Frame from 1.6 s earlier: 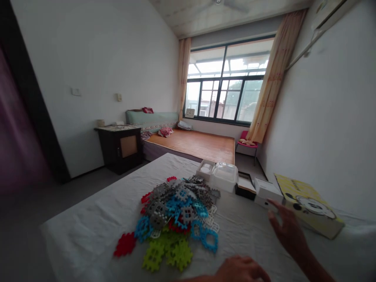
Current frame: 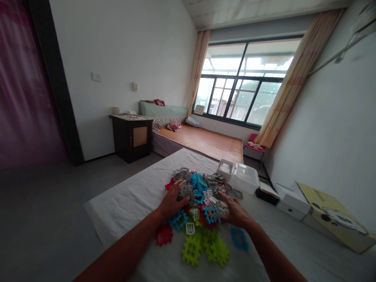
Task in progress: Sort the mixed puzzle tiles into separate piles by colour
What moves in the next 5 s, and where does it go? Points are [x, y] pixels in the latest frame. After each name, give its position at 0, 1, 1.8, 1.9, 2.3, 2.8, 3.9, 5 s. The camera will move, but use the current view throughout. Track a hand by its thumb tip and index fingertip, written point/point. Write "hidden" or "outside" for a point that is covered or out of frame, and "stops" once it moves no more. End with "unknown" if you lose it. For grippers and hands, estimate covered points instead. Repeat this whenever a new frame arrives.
left hand: [187, 197]/[185, 181] [187, 198]/[184, 180] [184, 191]/[184, 181] [184, 192]/[184, 181] [184, 191]/[184, 182] [184, 191]/[185, 182] [182, 190]/[182, 182] [185, 193]/[186, 184]
right hand: [224, 218]/[220, 193] [208, 181]/[207, 182] [225, 216]/[220, 196] [222, 215]/[216, 194] [221, 206]/[216, 197] [214, 185]/[214, 182] [213, 250]/[211, 218] [218, 192]/[218, 182]

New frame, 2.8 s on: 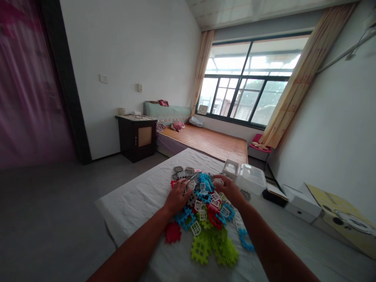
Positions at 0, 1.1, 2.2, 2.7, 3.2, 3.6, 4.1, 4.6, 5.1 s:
pile of mixed puzzle tiles: [205, 211] [205, 206] [207, 205] [207, 203] [206, 205] [211, 207] [208, 206] [201, 203] [205, 204]
left hand: [191, 190]/[192, 182] [189, 189]/[189, 181] [192, 192]/[193, 184] [192, 195]/[192, 183] [188, 192]/[188, 182] [199, 182]/[201, 172] [194, 169]/[193, 170] [180, 163]/[180, 166] [186, 170]/[187, 172]
right hand: [222, 185]/[221, 182] [222, 249]/[219, 218] [226, 192]/[225, 182] [224, 167]/[219, 164] [237, 188]/[232, 186] [257, 215]/[252, 209] [254, 223]/[249, 216] [253, 223]/[248, 217] [239, 248]/[230, 234]

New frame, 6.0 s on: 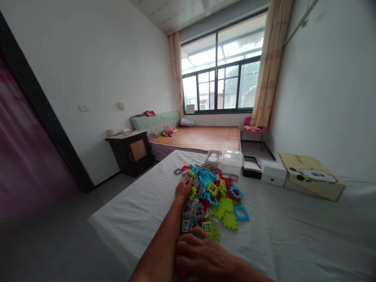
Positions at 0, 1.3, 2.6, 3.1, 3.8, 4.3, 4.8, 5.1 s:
pile of mixed puzzle tiles: [211, 200] [236, 208] [237, 206] [238, 205] [241, 216] [241, 222] [247, 223] [246, 219]
left hand: [192, 179]/[192, 180] [201, 167]/[200, 172] [220, 181]/[224, 178] [198, 167]/[198, 168] [215, 168]/[224, 171] [201, 198]/[201, 191] [214, 179]/[219, 176] [204, 181]/[207, 181]

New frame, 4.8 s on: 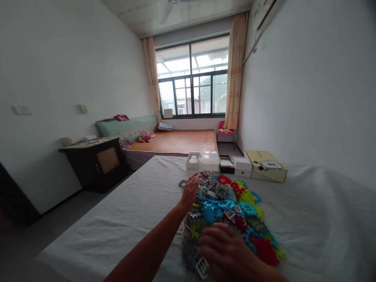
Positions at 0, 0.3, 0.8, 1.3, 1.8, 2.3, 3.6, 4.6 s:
pile of mixed puzzle tiles: [226, 214] [225, 211] [225, 213] [220, 213] [221, 215] [217, 214] stops
left hand: [196, 179]/[200, 176] [186, 183]/[189, 183] [183, 181]/[186, 180] [189, 182]/[193, 183] [188, 183]/[193, 185] [188, 184]/[193, 186] stops
right hand: [213, 254]/[205, 247] [193, 261]/[193, 254] [246, 183]/[244, 179] [237, 186]/[231, 180] [276, 255]/[264, 217] [271, 191]/[268, 191] [231, 209]/[229, 200] [264, 180]/[263, 179]

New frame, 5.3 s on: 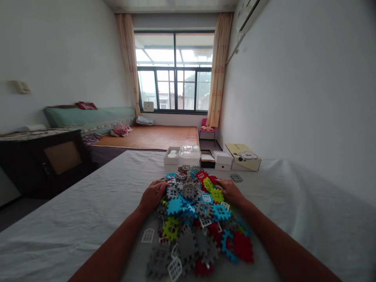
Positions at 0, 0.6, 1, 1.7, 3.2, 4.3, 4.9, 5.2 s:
red puzzle tile: [202, 176] [202, 176] [202, 176] hidden [270, 183] stops
lime green puzzle tile: hidden hidden hidden [220, 188] [235, 176] [294, 207] [298, 209] [298, 209]
lime green puzzle tile: hidden hidden hidden [233, 203] [233, 203] [233, 203] [241, 198] [296, 205]

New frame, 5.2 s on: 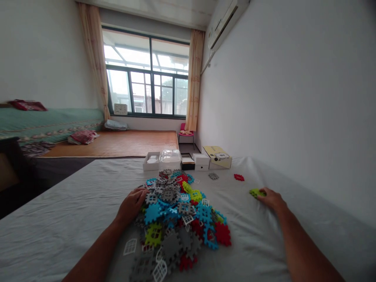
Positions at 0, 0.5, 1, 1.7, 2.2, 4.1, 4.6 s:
lime green puzzle tile: hidden hidden hidden [226, 187] [233, 185] [261, 190] [261, 190]
red puzzle tile: hidden hidden [183, 179] [183, 179] [183, 179] [238, 171] [237, 176]
right hand: [258, 193]/[260, 190] [252, 193]/[256, 190] [227, 188]/[225, 184] [224, 188]/[222, 184] [232, 187]/[233, 181] [239, 169]/[239, 168] [239, 178]/[238, 177]

